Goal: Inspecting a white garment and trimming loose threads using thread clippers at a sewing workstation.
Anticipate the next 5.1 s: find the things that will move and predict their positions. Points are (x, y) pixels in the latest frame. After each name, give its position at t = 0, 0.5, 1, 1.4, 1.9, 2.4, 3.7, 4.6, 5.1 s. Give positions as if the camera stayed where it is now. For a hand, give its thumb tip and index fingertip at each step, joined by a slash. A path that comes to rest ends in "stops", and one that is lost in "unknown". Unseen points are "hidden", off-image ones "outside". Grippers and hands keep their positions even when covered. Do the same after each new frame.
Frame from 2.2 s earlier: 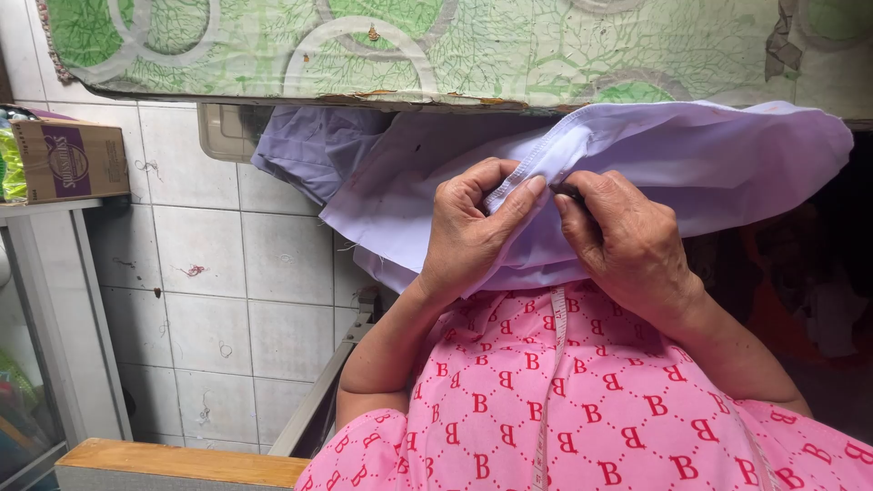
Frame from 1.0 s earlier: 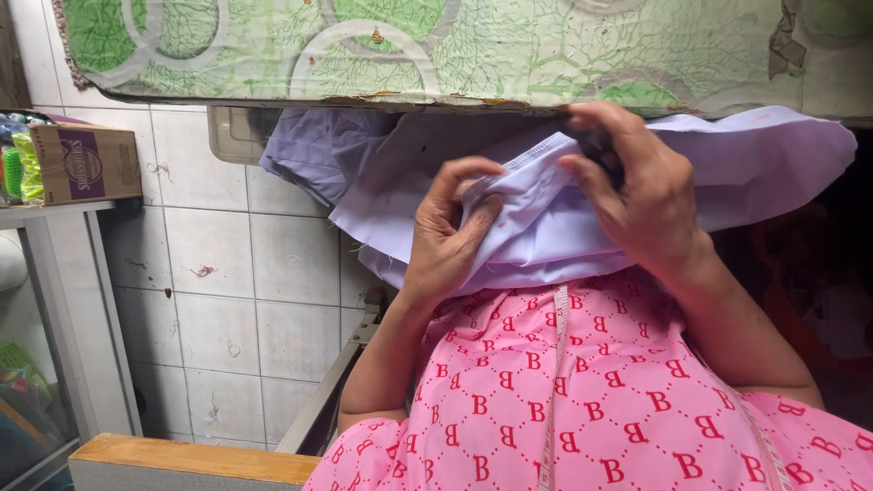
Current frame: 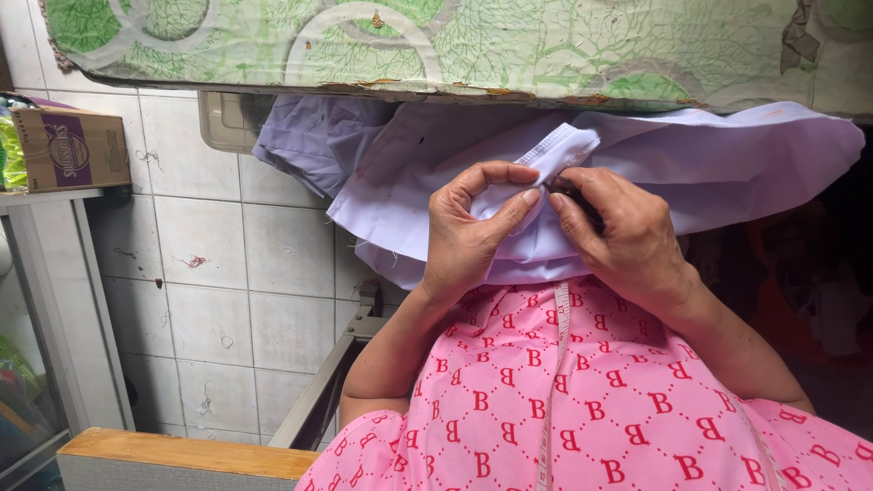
white garment: (566, 161) (566, 164) (567, 165) (571, 165) (574, 173) (566, 175) (556, 198) (557, 159) (551, 162)
black thread clippers: (578, 199) (571, 195) (568, 203) (568, 198) (576, 194) (581, 197) (605, 136) (564, 186) (565, 180)
left hand: (541, 195)/(534, 177) (547, 196)/(539, 175) (536, 194)/(537, 175) (541, 194)/(546, 173) (549, 196)/(556, 180) (542, 196)/(548, 181) (509, 203)/(521, 191) (524, 181)/(511, 150) (532, 185)/(519, 166)
right hand: (557, 195)/(555, 185) (559, 197)/(557, 193) (558, 204)/(557, 199) (558, 205)/(560, 190) (559, 198)/(558, 185) (565, 201)/(561, 187) (564, 151)/(573, 117) (538, 181)/(536, 172) (541, 183)/(543, 179)

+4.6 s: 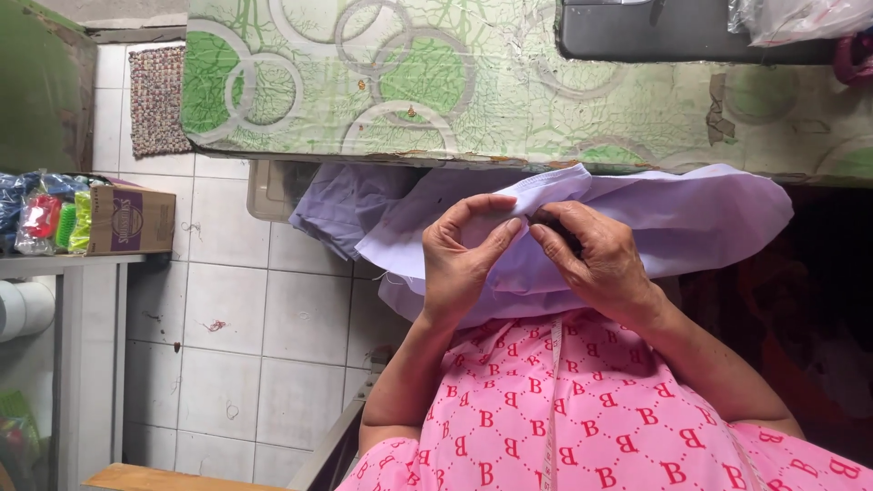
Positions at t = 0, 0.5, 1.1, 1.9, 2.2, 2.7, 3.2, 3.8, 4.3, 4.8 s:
white garment: (546, 205) (540, 205) (544, 205) (545, 208) (545, 209) (553, 206) (555, 221) stops
left hand: (521, 221)/(510, 199) (528, 223)/(517, 208) (528, 220)/(519, 203) (533, 223)/(527, 205) (534, 225)/(525, 204) (534, 224)/(525, 201) (542, 224)/(533, 207) stops
right hand: (533, 224)/(532, 218) (536, 226)/(538, 223) (541, 226)/(539, 220) (548, 224)/(546, 229) (549, 231)/(553, 233) (546, 232)/(550, 226) (552, 231)/(551, 218) stops

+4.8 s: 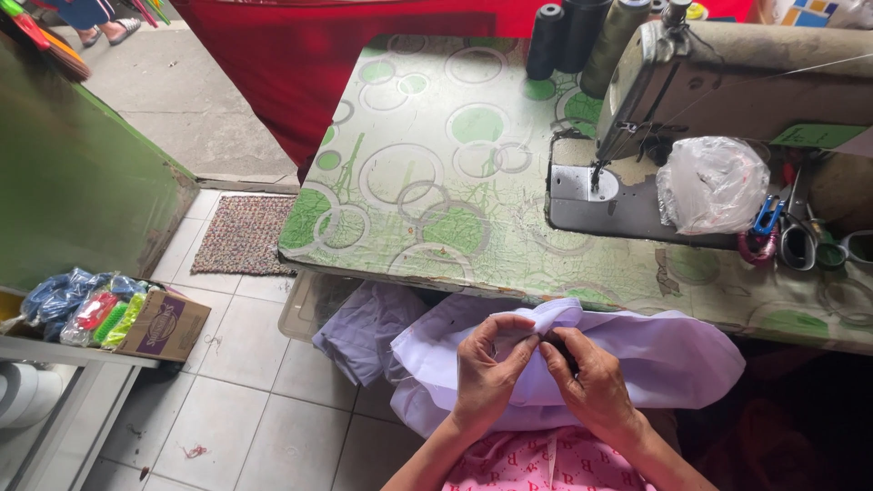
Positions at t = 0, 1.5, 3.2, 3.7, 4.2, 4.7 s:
white garment: (548, 330) (540, 356) hidden hidden (387, 408) (528, 357)
black thread clippers: (559, 346) (586, 338) hidden hidden hidden (560, 301)
right hand: (547, 349)/(548, 340) (560, 339)/(570, 297) unknown

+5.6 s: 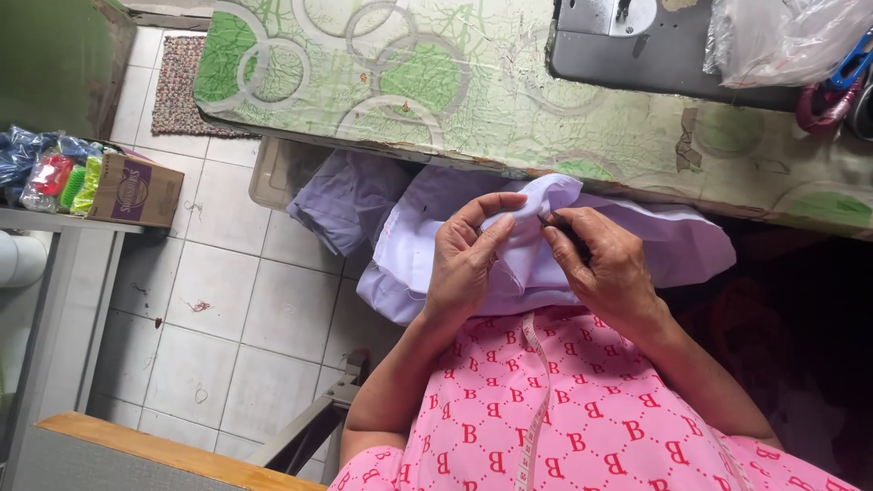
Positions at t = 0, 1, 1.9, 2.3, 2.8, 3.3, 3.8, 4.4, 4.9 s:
white garment: (532, 239) (533, 247) (533, 237) (538, 242) (535, 248) (544, 253) (552, 250) stops
black thread clippers: (566, 230) (561, 228) (565, 237) (565, 240) (566, 238) (575, 239) (588, 239) stops
left hand: (507, 217)/(515, 198) (519, 220)/(534, 207) (519, 220)/(538, 203) (525, 219)/(544, 202) (527, 217)/(551, 201) (536, 222)/(554, 207) (542, 222)/(561, 205) (532, 214)/(549, 195) (539, 217)/(559, 199)
right hand: (547, 226)/(544, 220) (557, 225)/(549, 227) (549, 234)/(548, 231) (547, 236)/(549, 232) (548, 233)/(548, 231) (563, 241)/(563, 228) (571, 234)/(571, 231) stops

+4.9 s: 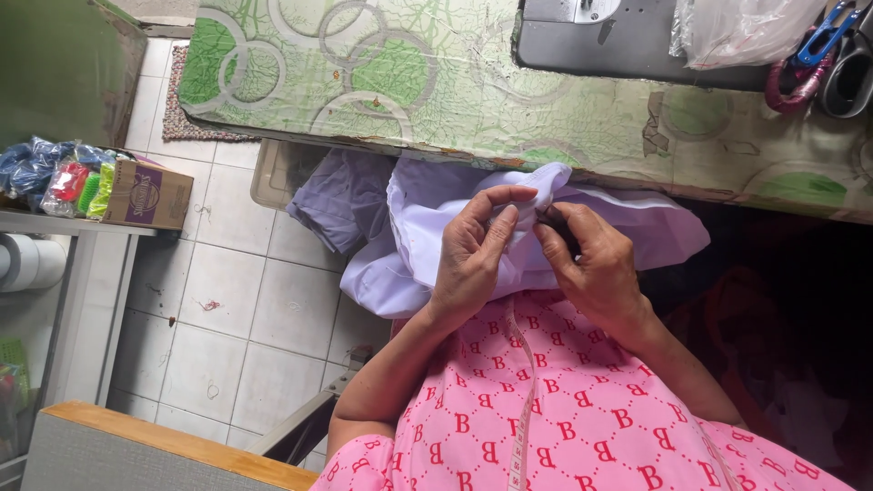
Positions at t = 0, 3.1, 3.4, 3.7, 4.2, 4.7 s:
white garment: (522, 235) (497, 244) (497, 244) (497, 244) (497, 244) (518, 229)
black thread clippers: (561, 228) (577, 232) (578, 231) (581, 232) (594, 219) (573, 189)
right hand: (537, 223)/(540, 214) (556, 229)/(557, 226) (557, 229)/(557, 225) (560, 229)/(561, 219) (572, 219)/(579, 209) (546, 187)/(555, 170)

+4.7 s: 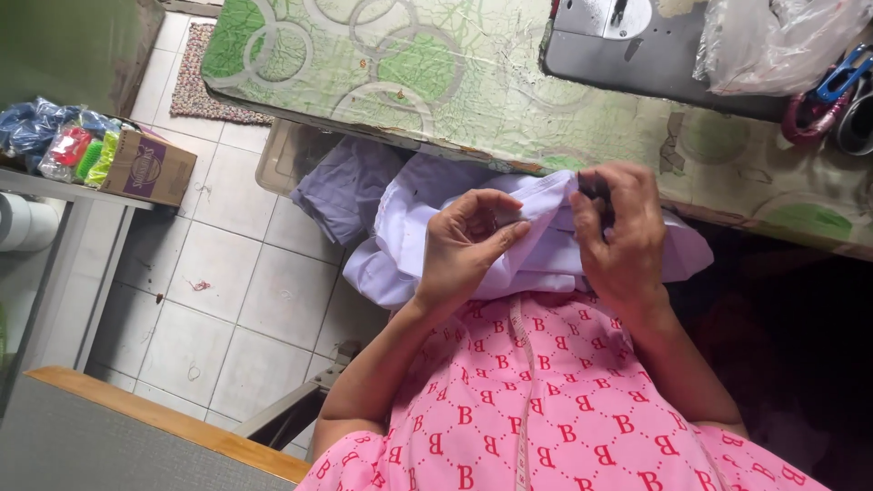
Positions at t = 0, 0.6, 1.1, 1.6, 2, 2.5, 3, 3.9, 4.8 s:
black thread clippers: (597, 198) (565, 239) (566, 240) (575, 237) stops
left hand: (530, 227)/(520, 204) (523, 219)/(528, 206) (530, 222)/(535, 204) (538, 219)/(543, 207) (543, 219)/(548, 210) (521, 212)/(533, 207) (549, 224)/(543, 197) (552, 227)/(548, 205) (550, 226)/(547, 209)
right hand: (571, 193)/(581, 177) (546, 232)/(545, 225) (549, 232)/(547, 223) (555, 231)/(552, 220) (561, 227)/(558, 221) (562, 227)/(558, 216) (554, 230)/(552, 220) (557, 232)/(551, 239) (560, 231)/(557, 223)

